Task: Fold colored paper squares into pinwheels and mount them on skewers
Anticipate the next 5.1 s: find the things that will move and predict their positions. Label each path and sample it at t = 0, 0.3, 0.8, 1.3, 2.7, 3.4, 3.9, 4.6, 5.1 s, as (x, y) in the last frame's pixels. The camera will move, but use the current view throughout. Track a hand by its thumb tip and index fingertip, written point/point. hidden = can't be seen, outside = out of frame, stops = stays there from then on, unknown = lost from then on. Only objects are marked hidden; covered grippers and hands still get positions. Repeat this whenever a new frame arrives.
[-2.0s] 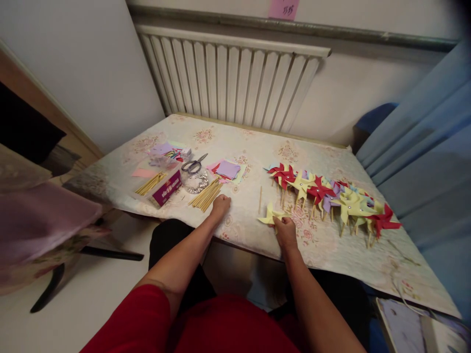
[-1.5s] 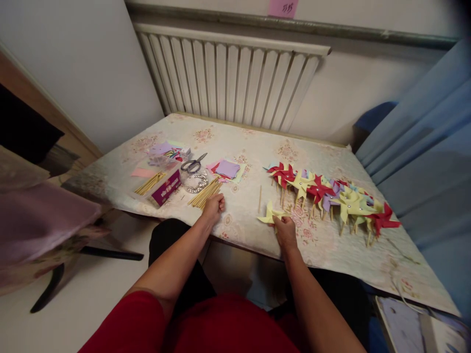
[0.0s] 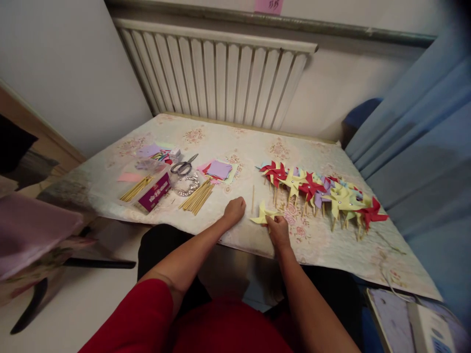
wooden skewer: (253, 199) (253, 199) (253, 199) (271, 201) (228, 221) (228, 226) stops
left hand: (243, 205)/(246, 207) (250, 205)/(252, 206) (251, 202)/(259, 197) (265, 198)/(271, 195) (233, 210)/(232, 211) (235, 217)/(234, 213) (235, 213)/(234, 211) (234, 214)/(232, 216) (235, 214)/(234, 212)

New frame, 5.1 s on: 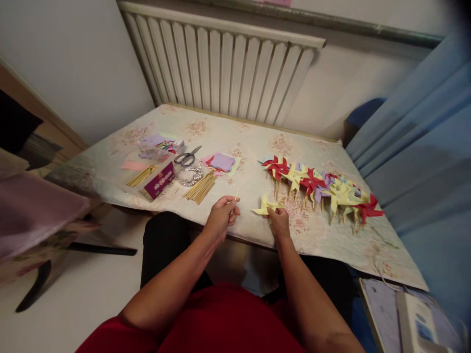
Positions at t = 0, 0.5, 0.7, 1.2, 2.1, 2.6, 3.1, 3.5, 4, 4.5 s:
wooden skewer: (232, 214) (232, 215) (232, 215) (231, 216) (229, 223) (231, 218) (234, 218) (232, 209) (230, 206) (232, 202)
left hand: (239, 202)/(238, 200) (239, 201)/(240, 200) (239, 200)/(240, 200) (238, 203)/(240, 202) (239, 201)/(239, 204) (238, 202)/(240, 203) (240, 208)/(240, 200) (234, 198)/(231, 202) (225, 193)/(223, 199) (227, 198)/(224, 201)

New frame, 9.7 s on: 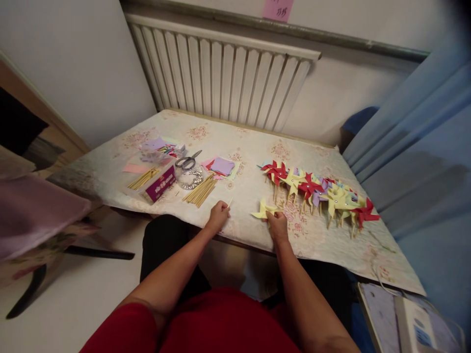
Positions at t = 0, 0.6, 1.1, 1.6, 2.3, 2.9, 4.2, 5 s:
wooden skewer: (229, 207) (231, 209) (232, 209) (228, 222) (226, 225) (225, 229) (226, 199) (222, 202)
left hand: (227, 210)/(228, 210) (235, 203)/(231, 210) (236, 206)/(233, 208) (237, 203)/(235, 208) (237, 204)/(236, 208) (237, 204)/(235, 212) (233, 185)/(235, 186) (233, 186)/(235, 187)

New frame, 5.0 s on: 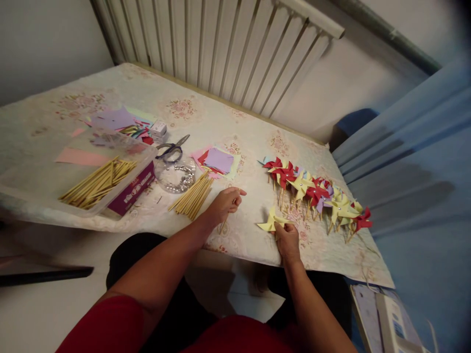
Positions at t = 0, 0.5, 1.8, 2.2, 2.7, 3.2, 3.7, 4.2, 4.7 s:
yellow paper pinwheel: (272, 222) (272, 221) (271, 219) (246, 213) (243, 206) stops
wooden skewer: (227, 215) (232, 210) (230, 210) (231, 212) (233, 211) (238, 210) stops
left hand: (243, 194)/(244, 195) (242, 196)/(245, 192) (243, 197)/(241, 195) (244, 202)/(240, 200) (244, 203)/(240, 201) (248, 205)/(245, 202) stops
right hand: (275, 222)/(275, 222) (275, 222)/(275, 223) (274, 220)/(276, 221) (251, 213)/(252, 212) (249, 205)/(246, 207) stops

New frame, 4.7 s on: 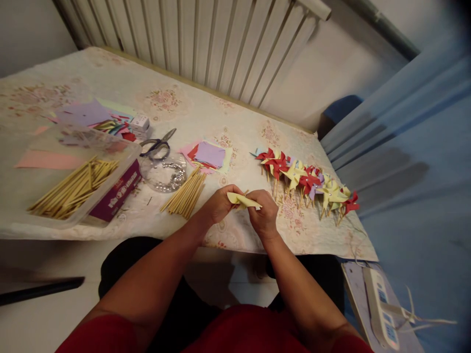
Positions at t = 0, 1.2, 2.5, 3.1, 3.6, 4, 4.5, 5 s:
yellow paper pinwheel: (243, 200) (244, 198) (245, 192) (257, 190) (262, 189) (250, 175) (244, 173) (244, 173)
wooden skewer: (235, 206) (235, 207) (234, 209) (244, 206) (248, 209) (243, 198) stops
left hand: (245, 200)/(241, 197) (246, 201)/(240, 198) (245, 202)/(241, 200) (246, 208)/(242, 208) (248, 217)/(245, 215) (246, 206)/(241, 206) (243, 204)/(239, 205) (237, 198)/(233, 192)
right hand: (249, 198)/(245, 201) (249, 198)/(248, 200) (247, 194)/(252, 194) (259, 190)/(265, 193) (262, 190)/(268, 192) (259, 196)/(258, 200) (238, 211)/(237, 212) (239, 211)/(240, 211)

